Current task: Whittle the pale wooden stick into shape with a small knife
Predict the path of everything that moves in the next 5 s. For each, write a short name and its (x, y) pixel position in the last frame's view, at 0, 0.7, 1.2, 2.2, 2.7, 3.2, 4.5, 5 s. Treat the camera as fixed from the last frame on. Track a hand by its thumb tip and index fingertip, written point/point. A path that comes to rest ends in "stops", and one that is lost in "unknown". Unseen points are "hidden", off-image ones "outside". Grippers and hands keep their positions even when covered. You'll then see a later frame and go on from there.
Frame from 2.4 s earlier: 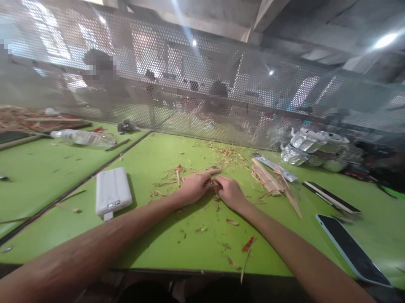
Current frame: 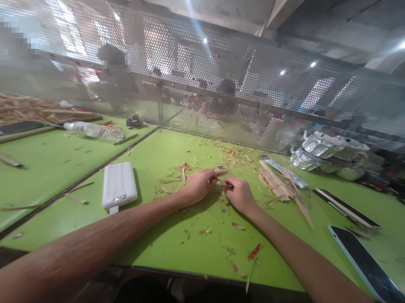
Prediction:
small carving knife: (223, 185) (224, 184) (224, 185) (217, 189) (222, 188) (224, 186) (234, 177) (240, 174)
left hand: (213, 180)/(215, 184) (212, 177)/(214, 180) (209, 181)/(214, 183) (218, 186)/(222, 180) (210, 180)/(213, 182) (211, 178)/(213, 179) (218, 178)/(223, 181) (218, 177)/(221, 181)
right hand: (225, 185)/(225, 191) (223, 183)/(217, 180) (222, 183)/(217, 181) (222, 186)/(217, 185) (222, 186)/(215, 175) (223, 186)/(216, 188) (222, 178)/(224, 185) (225, 175)/(224, 179)

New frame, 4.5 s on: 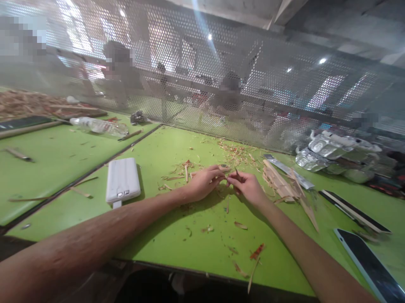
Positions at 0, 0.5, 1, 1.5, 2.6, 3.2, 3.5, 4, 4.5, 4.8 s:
small carving knife: (238, 176) (243, 173) (243, 172) (248, 169) (240, 172) (242, 170) (243, 170) (240, 171) (233, 175) (230, 177)
left hand: (221, 177)/(226, 180) (221, 175)/(224, 180) (225, 176)/(226, 182) (221, 174)/(223, 180) (221, 172)/(224, 175) (223, 179)/(223, 186) (221, 176)/(223, 180) (221, 181)/(224, 183) (222, 188)/(227, 184) (224, 181)/(228, 186)
right hand: (226, 177)/(227, 184) (228, 173)/(227, 177) (226, 174)/(228, 177) (233, 171)/(238, 175) (228, 173)/(228, 175) (232, 171)/(232, 173) (231, 170)/(233, 174) (229, 171)/(232, 174) (224, 177)/(224, 179) (226, 177)/(224, 179)

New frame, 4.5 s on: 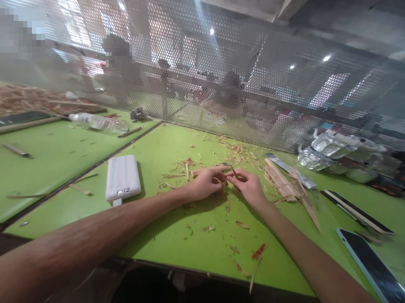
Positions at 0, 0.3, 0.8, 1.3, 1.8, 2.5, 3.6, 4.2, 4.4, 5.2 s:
small carving knife: (235, 173) (232, 176) (232, 176) (230, 177) (227, 180) (229, 179) (231, 175) (227, 178) (226, 178) (231, 180)
left hand: (223, 187)/(228, 183) (226, 180)/(229, 185) (227, 182)/(224, 175) (226, 181)/(230, 176) (218, 182)/(231, 169) (219, 180)/(226, 181) (222, 177)/(229, 181) (222, 179)/(229, 179) (221, 181)/(230, 179) (224, 184)/(226, 186)
right hand: (226, 175)/(226, 177) (228, 175)/(226, 177) (227, 177)/(226, 173) (229, 178)/(226, 178) (230, 182)/(227, 181) (228, 178)/(228, 180) (227, 175)/(229, 178) (228, 180)/(227, 180) (229, 180)/(229, 182) (223, 181)/(230, 185)

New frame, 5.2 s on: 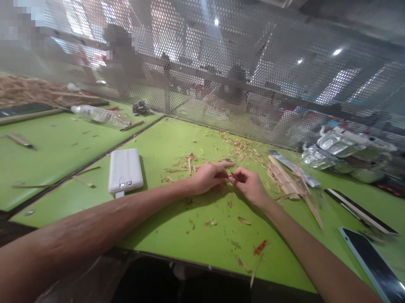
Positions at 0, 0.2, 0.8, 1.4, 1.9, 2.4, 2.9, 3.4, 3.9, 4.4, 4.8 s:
small carving knife: (234, 176) (236, 173) (236, 171) (233, 170) (232, 171) (234, 170) (236, 170) stops
left hand: (227, 180)/(229, 182) (227, 179)/(228, 182) (231, 180)/(229, 179) (228, 174)/(227, 176) (226, 178)/(228, 176) (227, 179)/(231, 171) (227, 177)/(228, 175) (227, 177)/(228, 176) (232, 178)/(231, 178) (230, 178)/(227, 180) (228, 176)/(226, 180)
right hand: (226, 177)/(233, 181) (227, 176)/(231, 180) (228, 175)/(231, 179) (228, 173)/(227, 173) (227, 174)/(227, 173) (229, 172)/(228, 172) (231, 171)/(231, 171) (231, 171)/(231, 169) (233, 175)/(233, 173) stops

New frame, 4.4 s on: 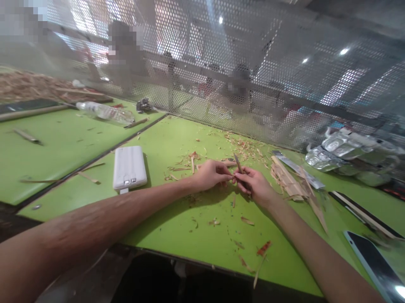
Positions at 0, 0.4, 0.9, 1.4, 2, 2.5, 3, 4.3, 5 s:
small carving knife: (240, 169) (241, 168) (247, 169) (240, 168) (240, 168) (247, 167) (246, 169) (253, 167) (243, 169)
thin pale wooden stick: (232, 177) (232, 175) (236, 172) (230, 171) (232, 173) (237, 175) (240, 180) (235, 169) (235, 172)
right hand: (234, 174)/(235, 175) (233, 173)/(236, 174) (237, 172)/(238, 173) (233, 173)/(232, 172) (232, 172)/(234, 176) (236, 172)/(240, 172) (240, 180)/(241, 178) (239, 168)/(240, 171) (234, 171)/(236, 172)

